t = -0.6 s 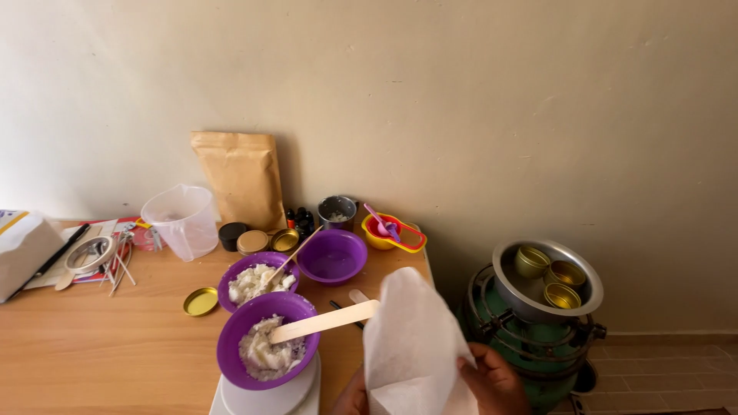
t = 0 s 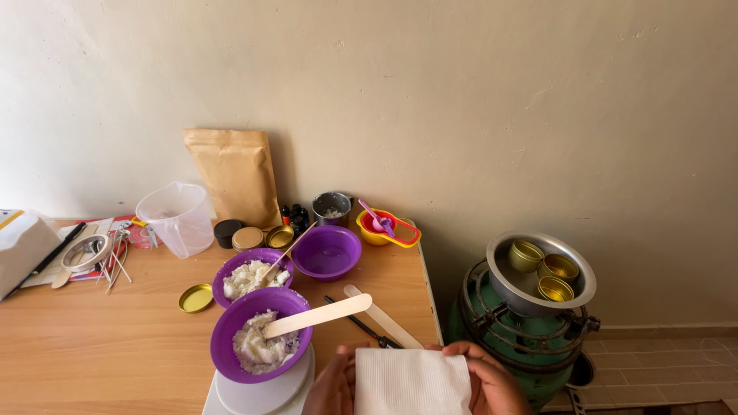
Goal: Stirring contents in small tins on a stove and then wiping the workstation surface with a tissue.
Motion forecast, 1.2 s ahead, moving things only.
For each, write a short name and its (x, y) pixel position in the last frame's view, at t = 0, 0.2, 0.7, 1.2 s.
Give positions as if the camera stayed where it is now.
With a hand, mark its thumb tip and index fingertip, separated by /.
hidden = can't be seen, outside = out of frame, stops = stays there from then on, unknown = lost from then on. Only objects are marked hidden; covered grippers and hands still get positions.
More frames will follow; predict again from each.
white paper tissue: (412, 384) (409, 392) (396, 401) (392, 396)
left hand: (341, 349)/(372, 346) (368, 369)/(374, 365) outside/(389, 392) outside/(415, 410)
right hand: (458, 363)/(450, 358) (465, 349)/(435, 343) (455, 377)/(450, 379) (455, 394)/(445, 384)

